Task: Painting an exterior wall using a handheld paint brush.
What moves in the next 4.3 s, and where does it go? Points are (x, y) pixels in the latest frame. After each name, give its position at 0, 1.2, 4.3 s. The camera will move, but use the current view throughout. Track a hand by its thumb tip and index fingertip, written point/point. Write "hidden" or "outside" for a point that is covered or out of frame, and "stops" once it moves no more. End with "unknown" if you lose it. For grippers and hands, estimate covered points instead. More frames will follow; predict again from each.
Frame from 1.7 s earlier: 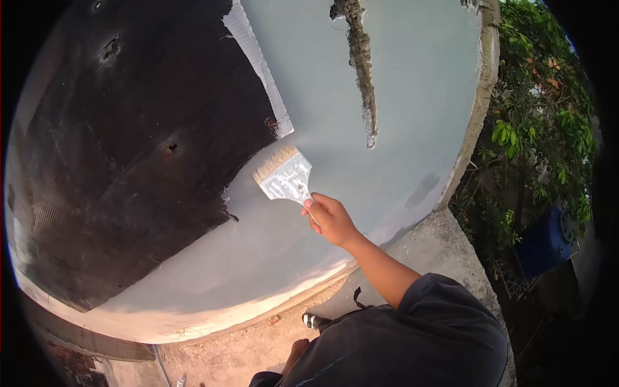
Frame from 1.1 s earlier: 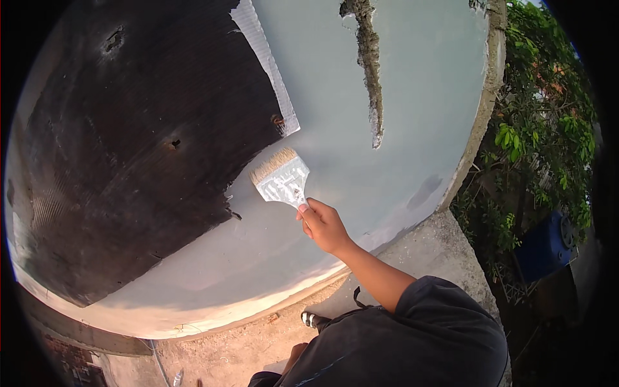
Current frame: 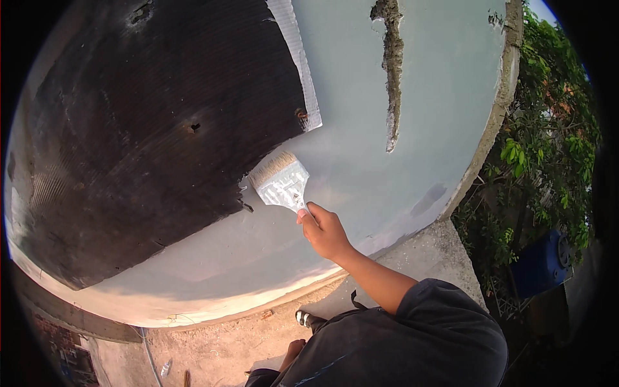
wide white paint brush: (283, 185) (285, 197) (307, 215)
right hand: (303, 214)/(304, 226) (300, 221)/(301, 232) (321, 234)/(323, 245)

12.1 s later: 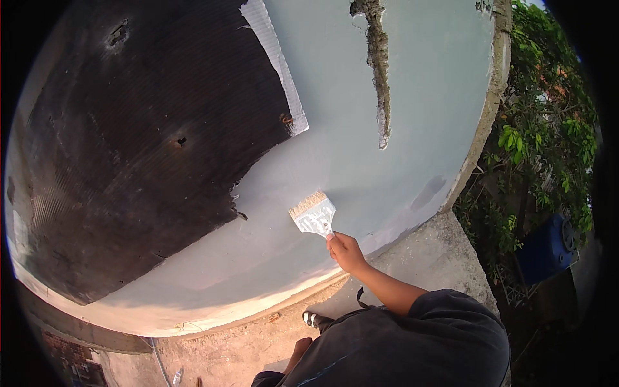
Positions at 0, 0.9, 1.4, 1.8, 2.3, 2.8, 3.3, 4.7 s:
wide white paint brush: (315, 216) (287, 205) (300, 216) (298, 216) (311, 191) (313, 197) (317, 194) (300, 212)
right hand: (330, 235)/(331, 248) (306, 229)/(308, 245) (316, 238)/(318, 250) (313, 235)/(316, 248) (325, 216)/(327, 230) (328, 222)/(330, 237) (333, 219)/(334, 236) (315, 232)/(318, 244)

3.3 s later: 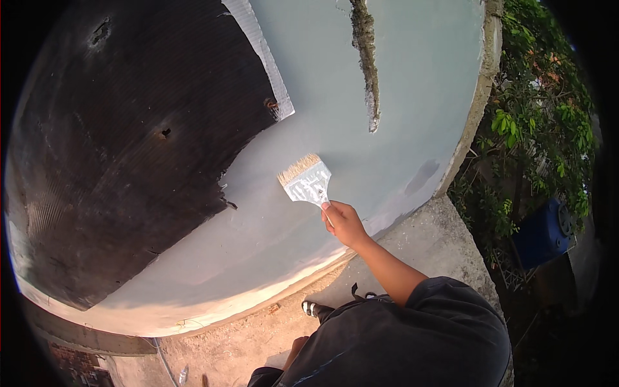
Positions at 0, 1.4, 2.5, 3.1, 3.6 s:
wide white paint brush: (308, 182) (291, 200) (310, 163) (310, 153) (306, 150)
right hand: (325, 206)/(326, 223) (307, 220)/(311, 233) (329, 188)/(330, 206) (328, 181)/(329, 201) (332, 176)/(334, 195)

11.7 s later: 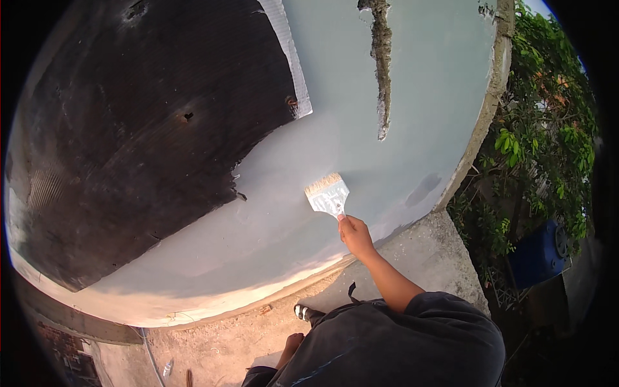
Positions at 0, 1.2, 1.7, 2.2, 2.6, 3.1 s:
wide white paint brush: (329, 196) (303, 194) (291, 180) (313, 220) (316, 218) (346, 241)
right hand: (342, 214)/(344, 230) (313, 216)/(317, 231) (305, 203)/(308, 220) (326, 238)/(329, 252) (327, 235)/(330, 249) (359, 260)/(368, 268)

